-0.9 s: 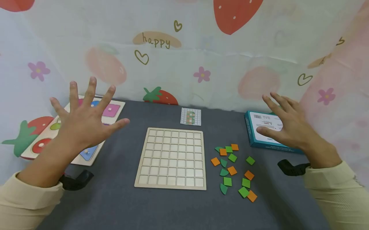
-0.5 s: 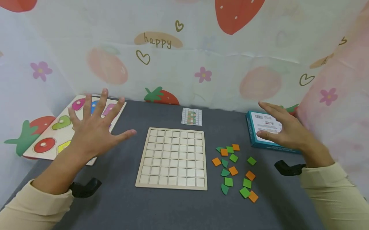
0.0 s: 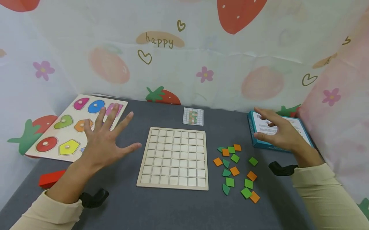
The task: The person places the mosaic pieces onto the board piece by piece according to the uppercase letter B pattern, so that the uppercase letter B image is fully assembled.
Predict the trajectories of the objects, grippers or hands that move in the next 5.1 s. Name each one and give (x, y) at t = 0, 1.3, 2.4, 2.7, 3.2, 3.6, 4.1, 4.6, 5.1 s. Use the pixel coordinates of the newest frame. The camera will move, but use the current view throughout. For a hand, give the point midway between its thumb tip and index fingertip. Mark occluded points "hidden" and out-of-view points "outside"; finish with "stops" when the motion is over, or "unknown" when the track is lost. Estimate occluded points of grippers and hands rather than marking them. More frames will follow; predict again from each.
orange square tile: (238, 148) (238, 148) (238, 148) (238, 148) (238, 148) (238, 148) (237, 147) (239, 144) (241, 136)
left hand: (138, 127) (151, 150) (155, 166) (156, 169) stops
right hand: (247, 121) (243, 127) (237, 131) (236, 132) (234, 137) (231, 140) (230, 144) (231, 142) (233, 134)

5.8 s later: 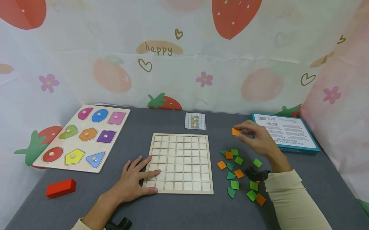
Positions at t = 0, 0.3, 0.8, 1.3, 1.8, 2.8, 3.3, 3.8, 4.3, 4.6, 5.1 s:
orange square tile: (236, 132) (226, 131) (210, 130) (194, 131) (180, 136) (173, 142) (172, 144) stops
right hand: (230, 132) (221, 130) (206, 129) (190, 130) (178, 135) (170, 140) (169, 142) (173, 137) (187, 134) (198, 135) (218, 136)

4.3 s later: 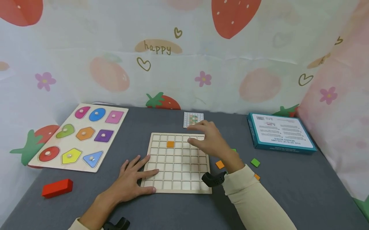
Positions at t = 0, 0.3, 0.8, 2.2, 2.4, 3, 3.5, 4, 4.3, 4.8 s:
light green square tile: (234, 151) (234, 151) (234, 151) (234, 151) (234, 151) (234, 149) (238, 143) (235, 137) (230, 132) (212, 129)
right hand: (185, 134) (196, 134) (216, 136) (228, 146) (227, 147) (227, 147) (231, 141) (229, 136) (224, 132) (206, 128)

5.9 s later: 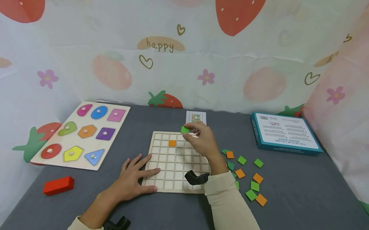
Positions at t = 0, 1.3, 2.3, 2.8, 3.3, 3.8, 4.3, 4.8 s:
light green square tile: (185, 130) (180, 143) stops
right hand: (182, 130) (177, 140) (184, 135) (196, 132) (211, 134) (219, 135) (218, 140) (218, 146)

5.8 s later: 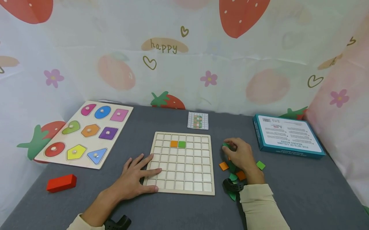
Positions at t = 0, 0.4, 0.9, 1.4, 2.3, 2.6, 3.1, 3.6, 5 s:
dark green quarter-circle tile: (225, 146) (223, 143) (209, 139) (196, 138) (191, 144) stops
right hand: (218, 143) (215, 140) (201, 137) (189, 137) (184, 142) (184, 142) (187, 143) (186, 142) (227, 139)

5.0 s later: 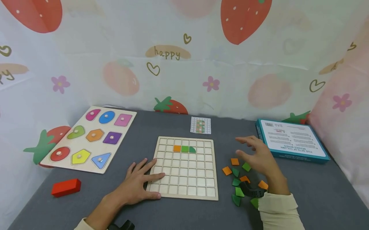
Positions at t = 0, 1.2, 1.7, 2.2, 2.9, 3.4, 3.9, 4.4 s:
orange square tile: (235, 162) (235, 161) (238, 156) (239, 149) (238, 145) (227, 140) (215, 140) (202, 143)
right hand: (230, 143) (230, 157) (232, 154) (235, 148) (234, 145) (224, 140) (211, 140) (199, 143)

